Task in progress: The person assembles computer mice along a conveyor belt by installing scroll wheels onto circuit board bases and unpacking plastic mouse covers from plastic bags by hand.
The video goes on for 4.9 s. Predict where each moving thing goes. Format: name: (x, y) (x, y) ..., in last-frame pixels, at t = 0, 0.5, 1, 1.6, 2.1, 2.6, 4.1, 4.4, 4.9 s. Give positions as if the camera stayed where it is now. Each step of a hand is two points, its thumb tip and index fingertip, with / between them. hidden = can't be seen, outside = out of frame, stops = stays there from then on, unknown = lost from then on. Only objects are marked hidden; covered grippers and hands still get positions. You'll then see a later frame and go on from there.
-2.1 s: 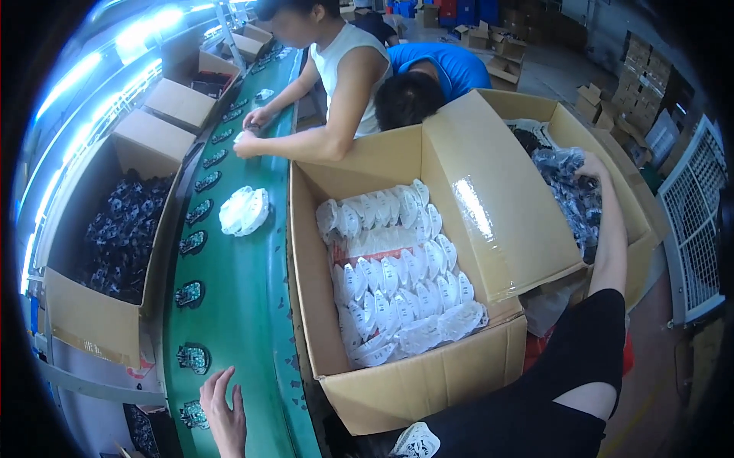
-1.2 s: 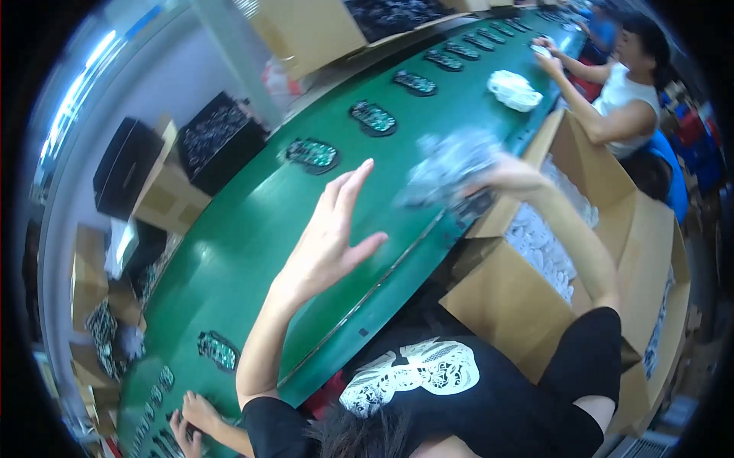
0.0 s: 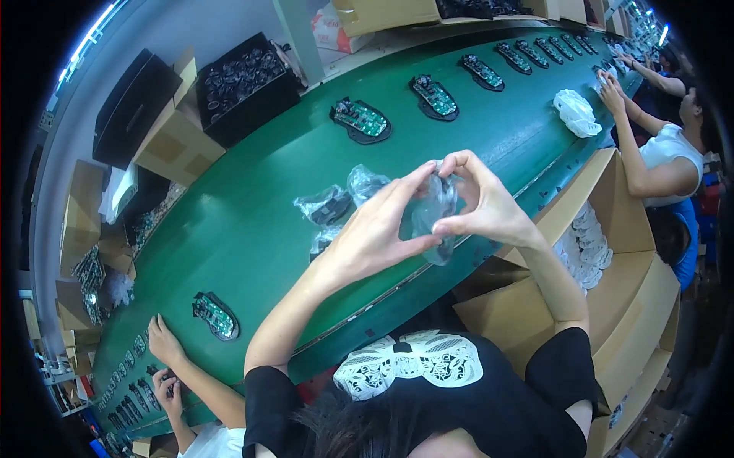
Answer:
clear plastic bag of mouse covers: (436, 212) (440, 182) (446, 173) (464, 160) (451, 151) (457, 170) (452, 179) (476, 195) (484, 192)
clear plastic bag of mouse covers: (367, 183) (367, 183) (367, 183) (367, 183) (367, 183) (367, 183) (423, 147) (440, 162) (438, 154)
left hand: (425, 241)/(424, 163) (414, 185)/(417, 175) (441, 255)/(458, 244) (434, 170)/(432, 150) (423, 142)/(423, 133) (433, 154)/(422, 147) (414, 134)/(409, 120) (430, 161)/(412, 127) (404, 132)/(403, 130)
right hand: (432, 232)/(433, 175) (464, 180)/(450, 135) (454, 151)/(447, 143) (475, 147)/(469, 133) (472, 151)/(465, 134) (481, 136)/(478, 127) (416, 185)/(428, 119) (449, 157)/(443, 143) (467, 144)/(455, 134)

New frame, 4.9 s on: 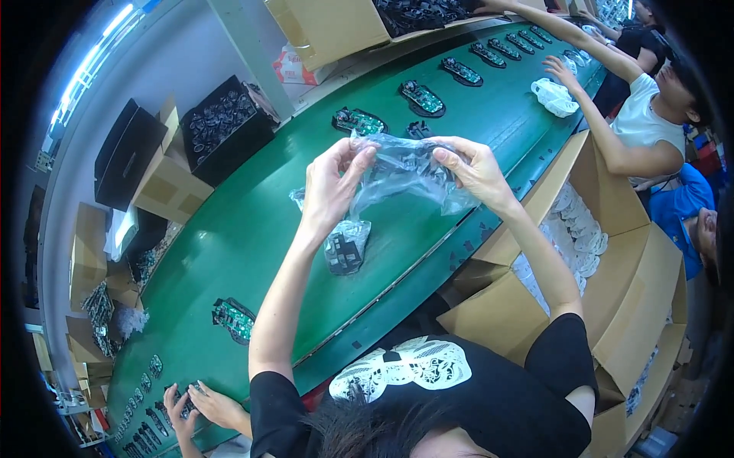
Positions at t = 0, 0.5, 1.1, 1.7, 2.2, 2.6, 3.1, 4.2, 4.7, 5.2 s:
clear plastic bag of mouse covers: (455, 197) hidden hidden (452, 228) (454, 229) (458, 222) (440, 224) (443, 240) (418, 213) (442, 219)
clear plastic bag of mouse covers: (396, 169) (395, 173) (419, 158) (447, 229) (450, 230) (456, 221) (437, 225) hidden hidden hidden
clear plastic bag of mouse covers: (346, 246) (346, 246) (346, 246) (360, 212) (387, 225) (381, 172) (363, 197) (437, 228) (425, 203) (406, 209)
clear plastic bag of mouse covers: (298, 199) (298, 199) (298, 199) (298, 199) (298, 199) (298, 199) (298, 199) (327, 161) (397, 167) (379, 177)
left hand: (369, 152)/(369, 150) (377, 153)/(368, 148) (418, 160)/(411, 131) (358, 240)/(363, 198) (383, 232)/(385, 171) (363, 207)/(362, 195) (398, 225)/(391, 221) (316, 161)/(310, 145) (373, 189)/(361, 156) (371, 171)/(367, 156)
right hand: (430, 153)/(421, 145) (436, 153)/(424, 140) (419, 115)/(406, 122) (422, 189)/(422, 176) (419, 198)/(410, 193) (433, 188)/(431, 183) (429, 180)/(428, 178) (405, 191)/(408, 188) (398, 166)/(392, 154) (407, 165)/(395, 154)

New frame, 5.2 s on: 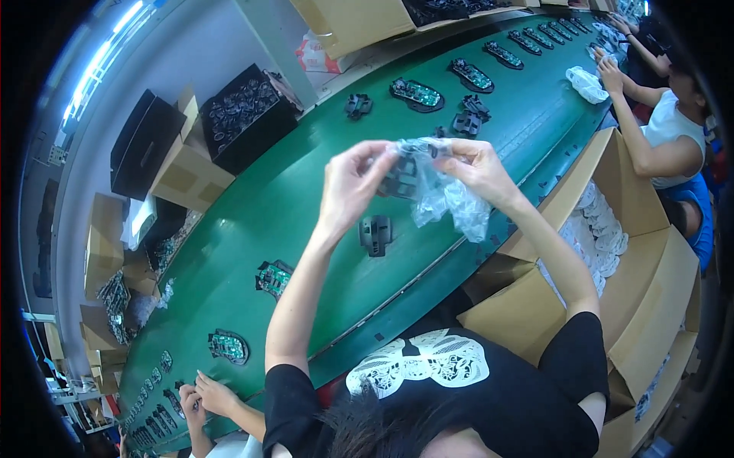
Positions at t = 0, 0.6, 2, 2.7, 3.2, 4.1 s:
clear plastic bag of mouse covers: (467, 214) (459, 198) (366, 152) (388, 162) (385, 179) outside
bunch of black plastic mouse covers: (468, 119) (468, 119) (468, 119) (427, 165) (404, 176) outside
left hand: (396, 163)/(391, 148) (375, 163)/(390, 130) (367, 149)/(374, 127) (392, 166)/(400, 152) (393, 199)/(384, 162) outside
right hand: (432, 158)/(419, 147) (433, 156)/(427, 145) (456, 93)/(468, 77) (432, 194)/(429, 130) (414, 202)/(394, 141) outside

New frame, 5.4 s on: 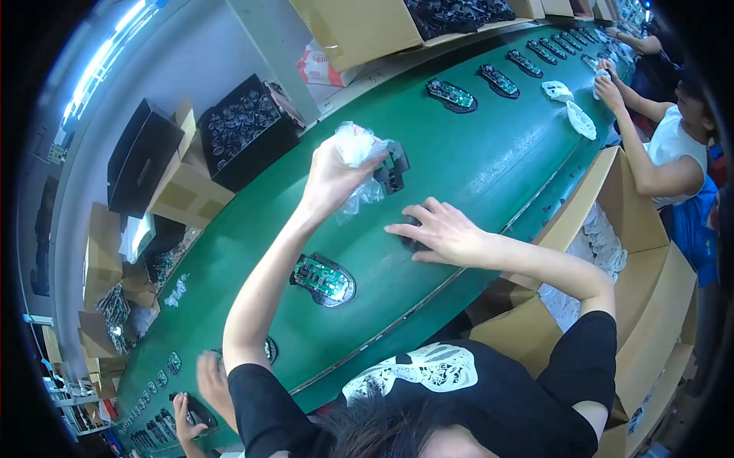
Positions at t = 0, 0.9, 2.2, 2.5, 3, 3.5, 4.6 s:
clear plastic bag of mouse covers: (358, 160) (364, 166) (410, 200) (410, 212) (362, 194) (435, 202) (425, 165)
black plastic mouse cover: (413, 232) (480, 41) hidden hidden hidden hidden hidden
left hand: (379, 158)/(369, 148) (388, 146)/(390, 141) (422, 178)/(423, 174) (417, 228)/(415, 212) (379, 154)/(381, 158) (447, 198)/(442, 169) (438, 187)/(441, 151)
right hand: (416, 260)/(394, 231) (484, 37)/(470, 44) (432, 234)/(444, 216) (468, 218)/(481, 216) (522, 139)/(521, 149) (465, 157)/(466, 157) (426, 193)/(426, 178)

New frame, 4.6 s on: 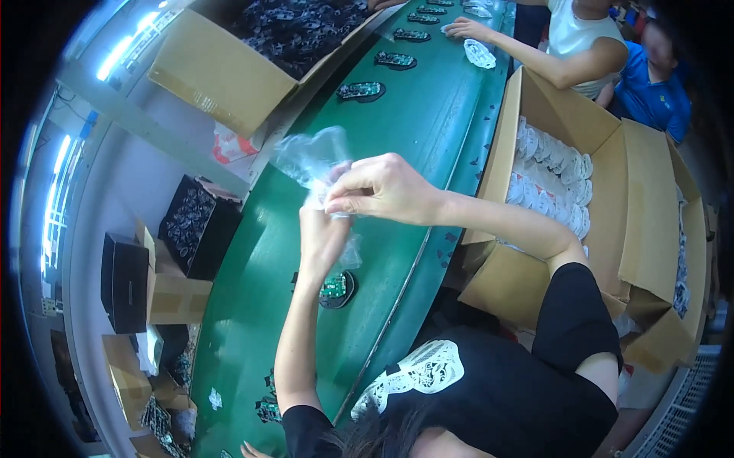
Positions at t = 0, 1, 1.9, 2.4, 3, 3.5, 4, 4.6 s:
clear plastic bag of mouse covers: (325, 189) (313, 180) (510, 189) (501, 226) (584, 241) (581, 335) hidden hidden
cardboard box flap: (648, 208) (648, 208) (648, 208) (648, 208) (648, 208) (649, 231) (643, 238) (648, 199)
left hand: (349, 199)/(339, 168) (318, 173)/(316, 172) (443, 221)/(418, 144) (474, 215)/(483, 198) (567, 254)/(574, 245) (636, 302)/(669, 290) (681, 300)/(676, 303) (679, 291)/(677, 291)
right hand: (329, 211)/(326, 199) (322, 229)/(320, 207) (517, 171)/(518, 172) (533, 230)/(525, 170) (576, 283)/(608, 253) (564, 359)/(562, 356) (576, 366)/(571, 366) (570, 340)/(567, 341)

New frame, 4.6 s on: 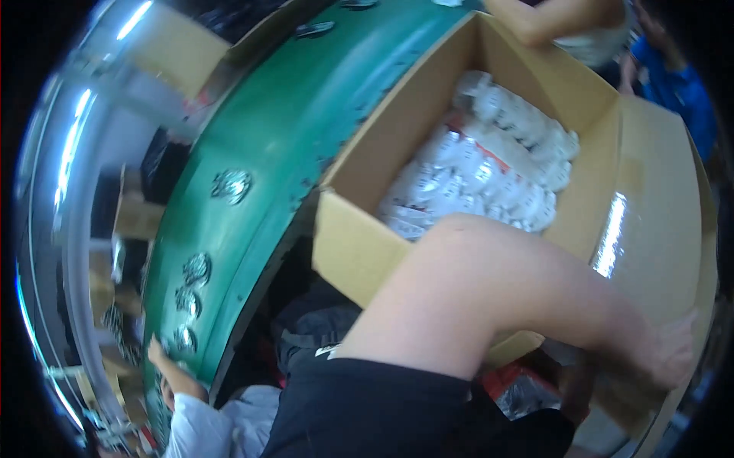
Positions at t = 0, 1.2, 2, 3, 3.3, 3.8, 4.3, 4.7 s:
cardboard box flap: (654, 223) (613, 207) hidden hidden hidden hidden hidden hidden
handful of black scroll wheels: hidden hidden hidden (148, 94) (224, 207) (246, 220) (231, 223) (195, 223)
mouse base with green circuit board: hidden hidden hidden (243, 135) (243, 135) (243, 135) (243, 135) (298, 134)
left hand: (654, 375)/(652, 371) (198, 158)/(210, 131) (106, 300)/(105, 288) (166, 319)/(168, 311) (157, 323)/(155, 313) (152, 321)/(148, 312) (278, 238)/(246, 205) (251, 191)/(235, 157)
right hand: (499, 366)/(498, 365) (460, 338)/(456, 334) (167, 150)/(166, 125) (140, 121)/(146, 114) (212, 219)/(211, 204) (277, 216)/(238, 186) (267, 172)/(250, 166) (329, 120)/(321, 109)

